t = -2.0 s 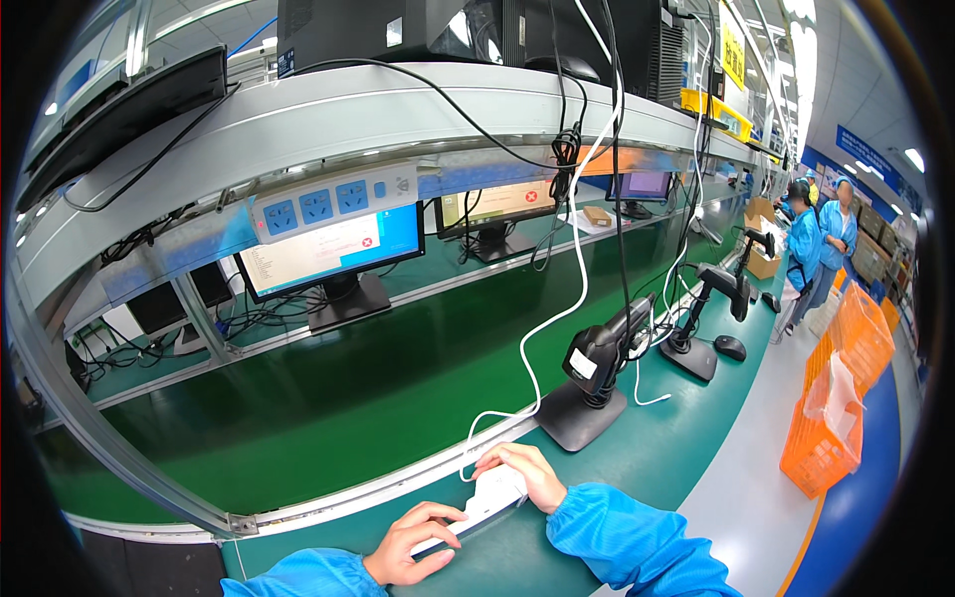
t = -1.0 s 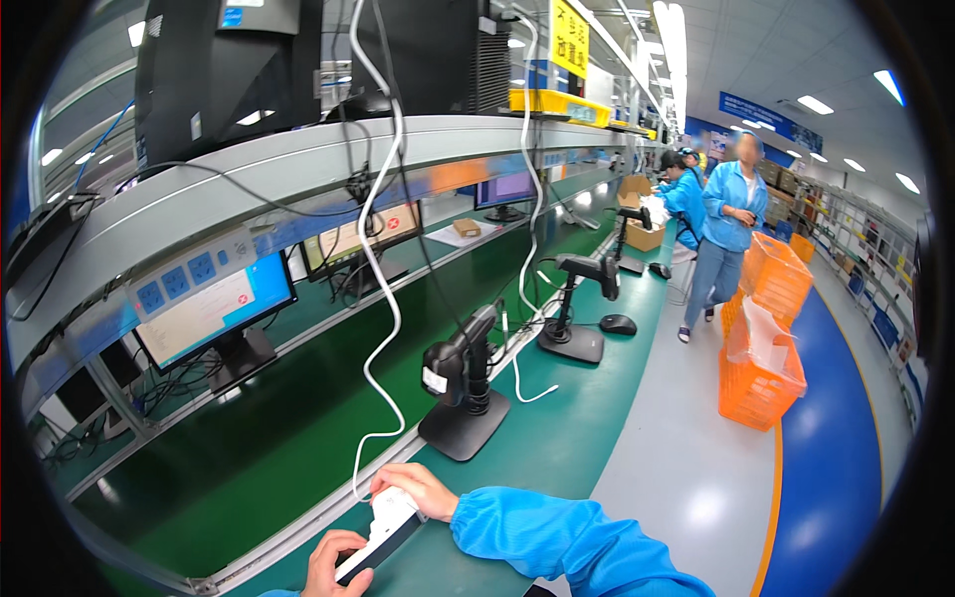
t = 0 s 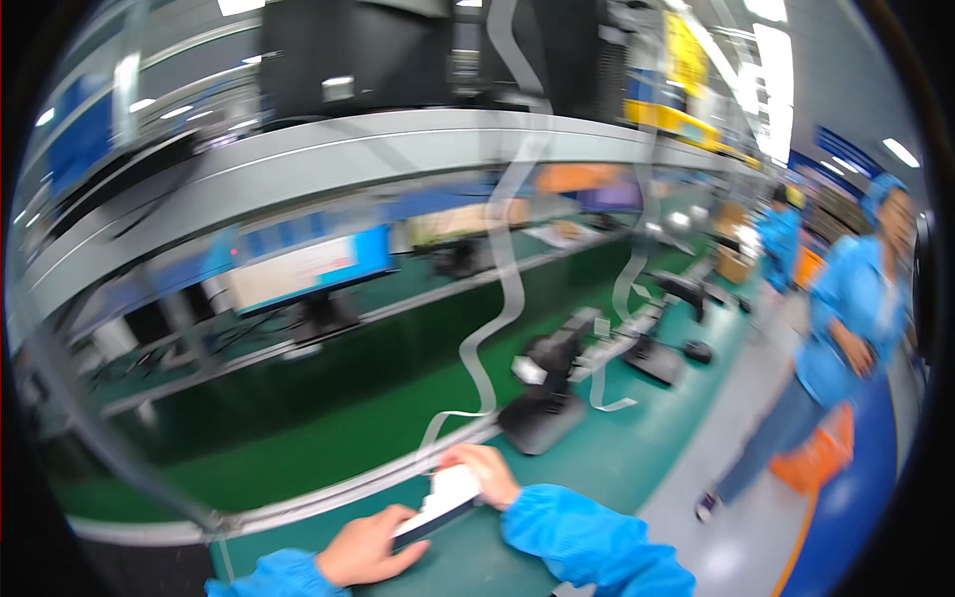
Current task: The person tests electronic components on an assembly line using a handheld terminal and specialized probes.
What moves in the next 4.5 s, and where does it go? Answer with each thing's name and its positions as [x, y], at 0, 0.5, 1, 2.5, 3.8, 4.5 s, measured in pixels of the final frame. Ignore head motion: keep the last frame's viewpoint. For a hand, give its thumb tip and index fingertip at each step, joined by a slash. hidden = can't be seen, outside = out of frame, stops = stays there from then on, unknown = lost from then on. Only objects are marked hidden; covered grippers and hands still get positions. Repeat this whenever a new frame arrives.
white handheld terminal: [442, 504] [441, 507] [383, 460] [401, 472] [388, 485] [254, 530]
left hand: [427, 551]/[411, 519] [420, 524]/[419, 511] [380, 487]/[370, 473] [412, 510]/[414, 486] [409, 514]/[415, 496] [283, 546]/[281, 523]
right hand: [455, 450]/[441, 465] [482, 435]/[456, 449] [451, 467]/[445, 465] [422, 512]/[416, 501] [418, 521]/[418, 513] [427, 512]/[434, 518]

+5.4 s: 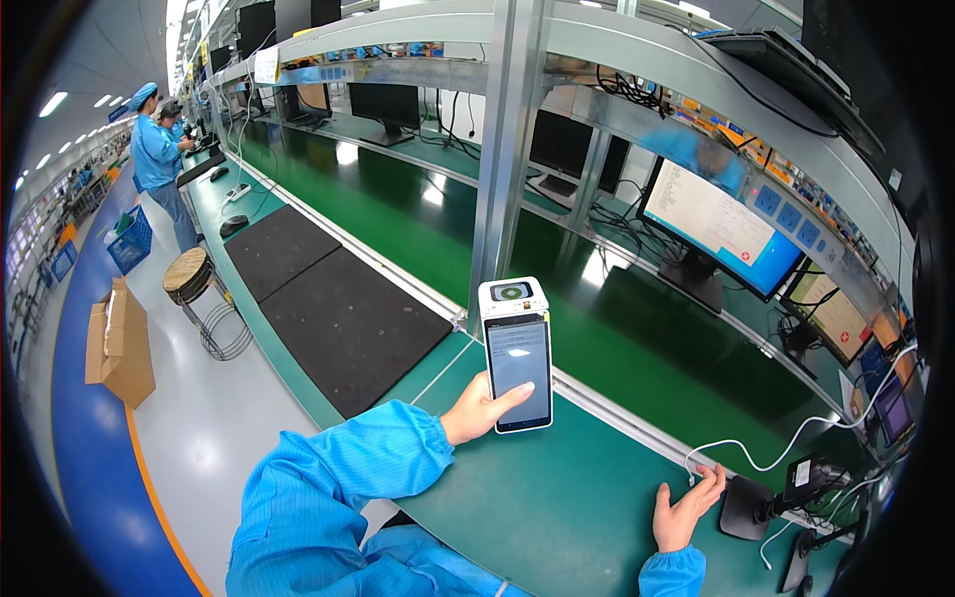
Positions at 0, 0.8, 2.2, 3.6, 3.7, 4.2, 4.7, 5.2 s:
white handheld terminal: [516, 358] [519, 365] [545, 356] [533, 398] stops
left hand: [527, 388]/[539, 375] [527, 394]/[536, 380] [518, 387]/[517, 369] [502, 415]/[501, 395] [506, 413]/[504, 395] [508, 396]/[505, 389] [514, 400]/[509, 387] [510, 419]/[502, 393]
right hand: [668, 493]/[701, 469] [666, 494]/[678, 474] [667, 484]/[650, 487] [646, 488]/[644, 486] [647, 489]/[646, 485] [651, 487]/[650, 480] [655, 488]/[653, 477] [660, 483]/[660, 474]

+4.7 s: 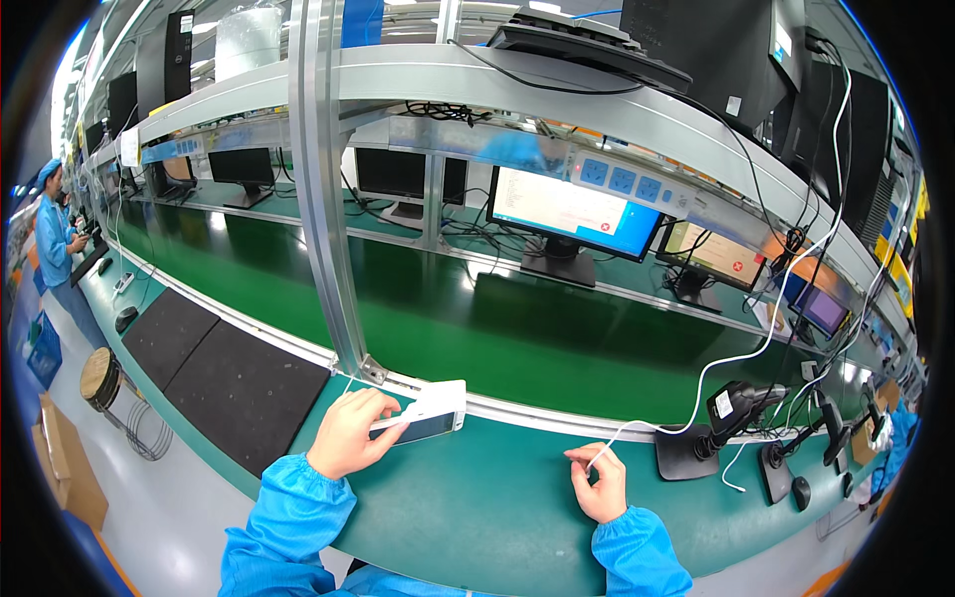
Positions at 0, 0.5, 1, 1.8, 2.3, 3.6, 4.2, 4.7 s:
white handheld terminal: [422, 415] [418, 417] [418, 417] [427, 414] [435, 411] [252, 397] [258, 384] [263, 384]
left hand: [401, 425]/[391, 414] [405, 443]/[389, 421] [400, 443]/[391, 421] [406, 438]/[399, 419] [409, 432]/[402, 414] [249, 408]/[241, 401] [259, 400]/[245, 391] [368, 418]/[361, 393]
right hand: [576, 465]/[569, 455] [579, 459]/[574, 450] [576, 460]/[574, 450] [581, 458]/[578, 451] [584, 451]/[582, 441] [588, 454]/[586, 448] [588, 456]/[586, 451] [585, 460]/[583, 456]

